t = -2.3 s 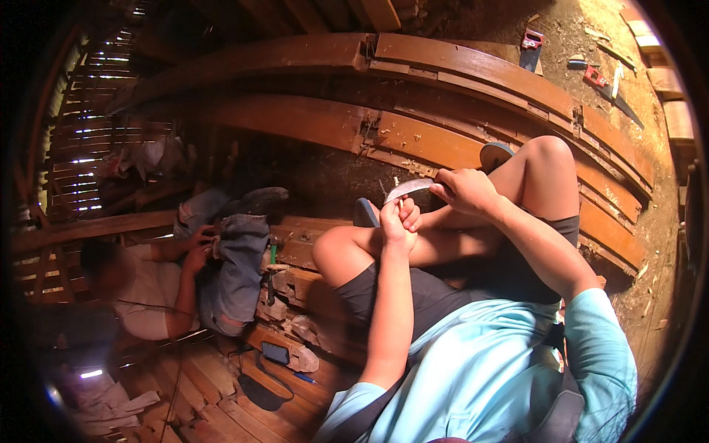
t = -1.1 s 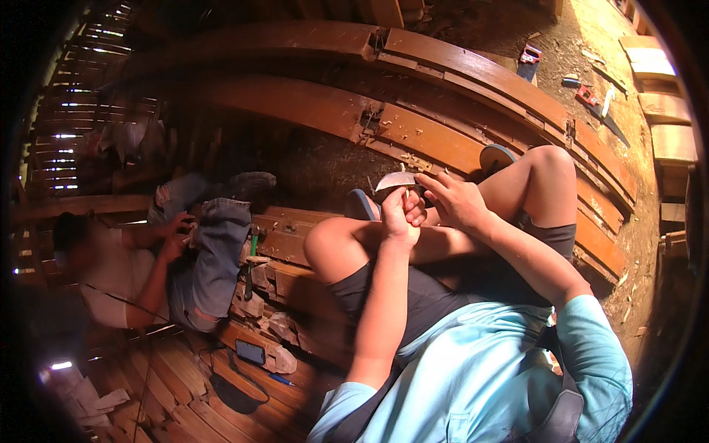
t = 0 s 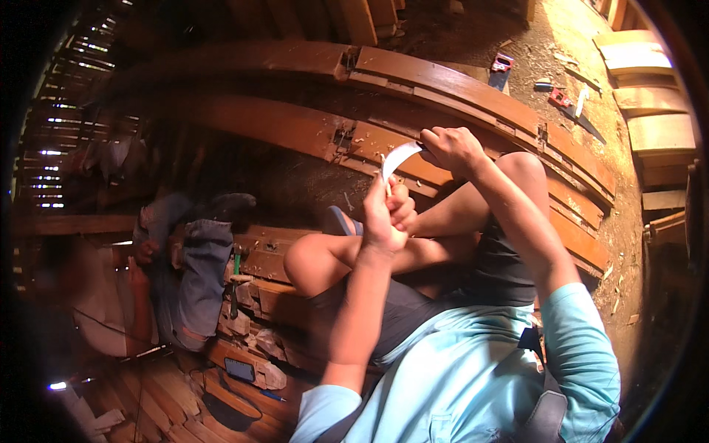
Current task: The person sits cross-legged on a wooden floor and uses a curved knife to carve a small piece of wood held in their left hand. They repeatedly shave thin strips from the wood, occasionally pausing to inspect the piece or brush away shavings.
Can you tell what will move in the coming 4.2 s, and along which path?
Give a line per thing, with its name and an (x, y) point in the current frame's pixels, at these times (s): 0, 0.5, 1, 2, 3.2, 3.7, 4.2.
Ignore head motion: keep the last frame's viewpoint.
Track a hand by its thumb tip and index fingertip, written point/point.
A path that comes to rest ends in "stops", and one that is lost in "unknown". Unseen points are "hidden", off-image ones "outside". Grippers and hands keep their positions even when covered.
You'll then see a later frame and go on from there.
curved knife with wooden handle: (412, 148) (400, 193) (404, 192) (411, 177) (400, 184) (401, 175) (400, 171)
small pale wooden peg: (388, 184) (376, 196) (366, 192) (370, 167) (376, 182) (371, 172) (372, 161)
left hand: (382, 174)/(395, 180) (368, 189)/(382, 190) (372, 200)/(374, 194) (377, 176)/(378, 173) (374, 179)/(372, 180) (366, 173)/(366, 175) (369, 166)/(369, 166)
right hand: (420, 150)/(431, 145) (404, 202)/(409, 203) (413, 205)/(411, 190) (418, 196)/(419, 179) (411, 199)/(406, 179) (413, 192)/(415, 173) (412, 184)/(409, 171)

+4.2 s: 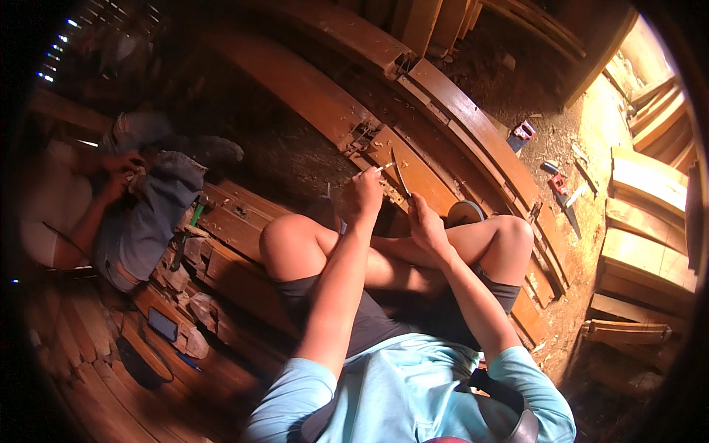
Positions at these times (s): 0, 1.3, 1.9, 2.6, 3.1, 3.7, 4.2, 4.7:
curved knife with wooden handle: (405, 190) (400, 183) (446, 170) (396, 189) (420, 157) (427, 174) (432, 182) (415, 174)
right hand: (412, 208)/(414, 194) (409, 205)/(418, 201) (427, 184)/(434, 174) (407, 205)/(415, 203) (426, 182)/(433, 176) (411, 186)/(420, 180) (417, 188)/(425, 183) (413, 182)/(424, 179)

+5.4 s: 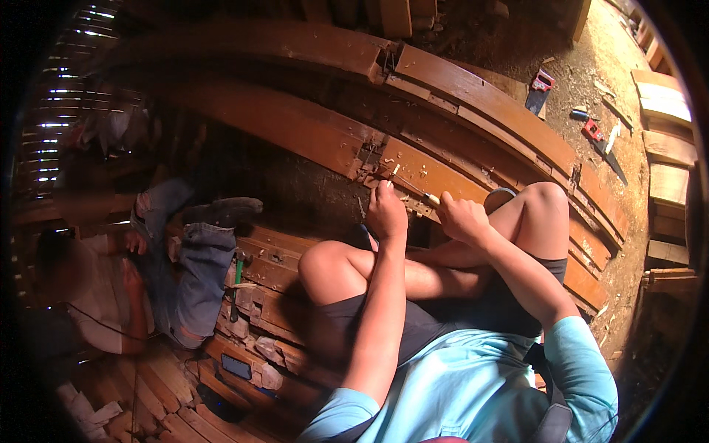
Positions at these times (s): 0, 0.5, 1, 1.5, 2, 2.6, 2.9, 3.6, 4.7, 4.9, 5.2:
curved knife with wooden handle: (422, 195) (424, 202) (423, 245) (457, 192) (437, 206) (468, 176) (439, 184) (444, 194) stops
small pale wooden peg: (393, 174) (389, 176) (394, 197) (388, 203) (384, 194) (380, 196) (382, 197) (382, 196) (389, 197) (389, 197) (395, 196)
left hand: (390, 185)/(387, 182) (380, 183)/(383, 182) (379, 205)/(383, 201) (372, 211)/(377, 205) (379, 204)/(376, 202) (376, 202)/(372, 201) (379, 202)/(374, 200) (384, 201)/(376, 194) (384, 201)/(383, 198) (383, 202)/(382, 198) (391, 202)/(388, 198)
right hand: (439, 209)/(449, 202) (441, 229)/(453, 219) (439, 259)/(451, 246) (464, 210)/(463, 210) (446, 228)/(456, 218) (470, 191)/(477, 191) (453, 208)/(459, 196) (444, 229)/(452, 205) (440, 232)/(452, 203) (439, 230)/(451, 206) (447, 219)/(454, 210)

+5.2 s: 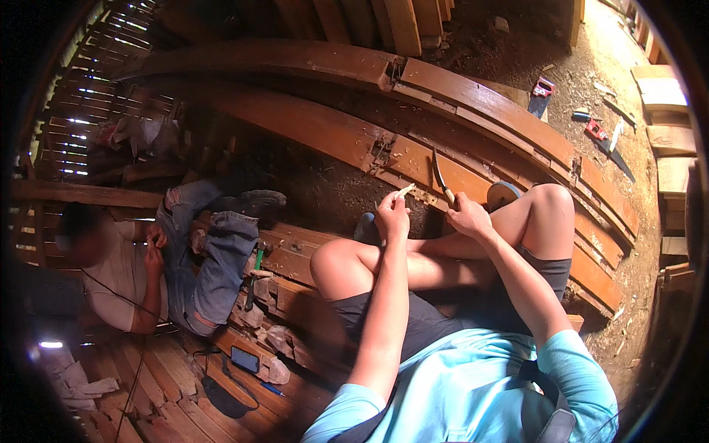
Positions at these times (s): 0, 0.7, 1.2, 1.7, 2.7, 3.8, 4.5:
curved knife with wooden handle: (444, 186) (439, 188) (440, 189) (432, 187) (457, 163) (474, 174) (422, 194)
right hand: (451, 209)/(458, 203) (445, 216)/(454, 205) (447, 217)/(454, 205) (440, 216)/(446, 197) (447, 199)/(457, 185) (446, 199)/(465, 177) (437, 217)/(448, 215)

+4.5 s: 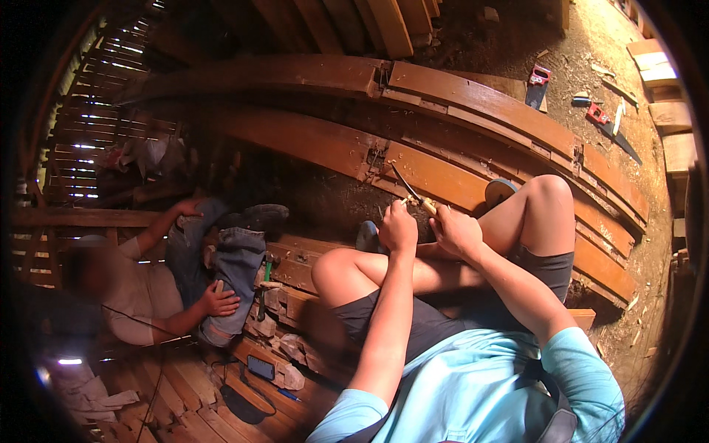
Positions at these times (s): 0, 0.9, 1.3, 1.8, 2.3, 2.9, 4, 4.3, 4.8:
curved knife with wooden handle: (419, 197) (420, 218) (423, 228) (456, 179) (453, 181) (452, 182) (427, 209) (438, 185) (427, 206)
small pale wooden peg: (404, 202) (399, 202) (390, 193) (403, 195) (404, 195) (406, 197) stops
left hand: (404, 205)/(401, 204) (401, 205)/(398, 204) (388, 196)/(386, 195) (401, 198)/(401, 200) (402, 197)/(401, 200) (404, 202)/(403, 203) (403, 208)/(402, 209) stops
right hand: (435, 220)/(446, 216) (436, 232)/(446, 224) (438, 231)/(446, 226) (476, 187)/(488, 187) (466, 190)/(481, 190) (467, 193)/(479, 192) (442, 220)/(450, 212) (439, 211)/(447, 196) (440, 216)/(448, 207)

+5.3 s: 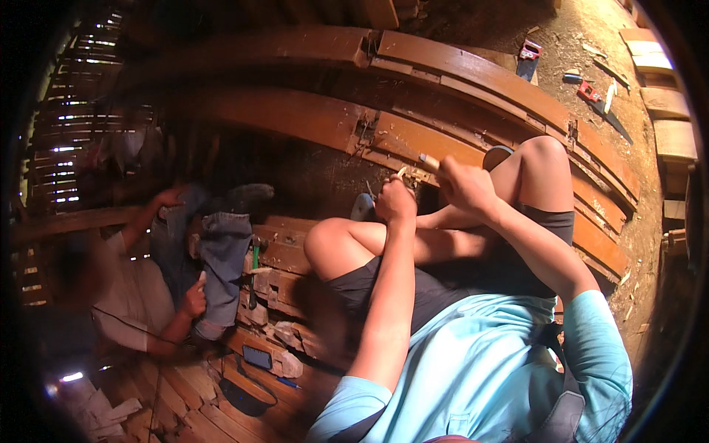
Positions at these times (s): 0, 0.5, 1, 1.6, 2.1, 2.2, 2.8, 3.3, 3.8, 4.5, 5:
curved knife with wooden handle: (420, 158) (425, 162) (424, 182) (433, 158) (426, 186) (419, 178) (424, 169) (423, 184) (426, 185) (448, 158) (425, 187)
right hand: (443, 179)/(449, 169) (439, 182)/(449, 173) (445, 199)/(453, 190) (438, 191)/(446, 179) (441, 203)/(451, 195) (437, 197)/(446, 187) (437, 193)/(447, 183) (444, 205)/(451, 195) (445, 198)/(452, 192) (440, 189)/(452, 182) (441, 200)/(450, 190)

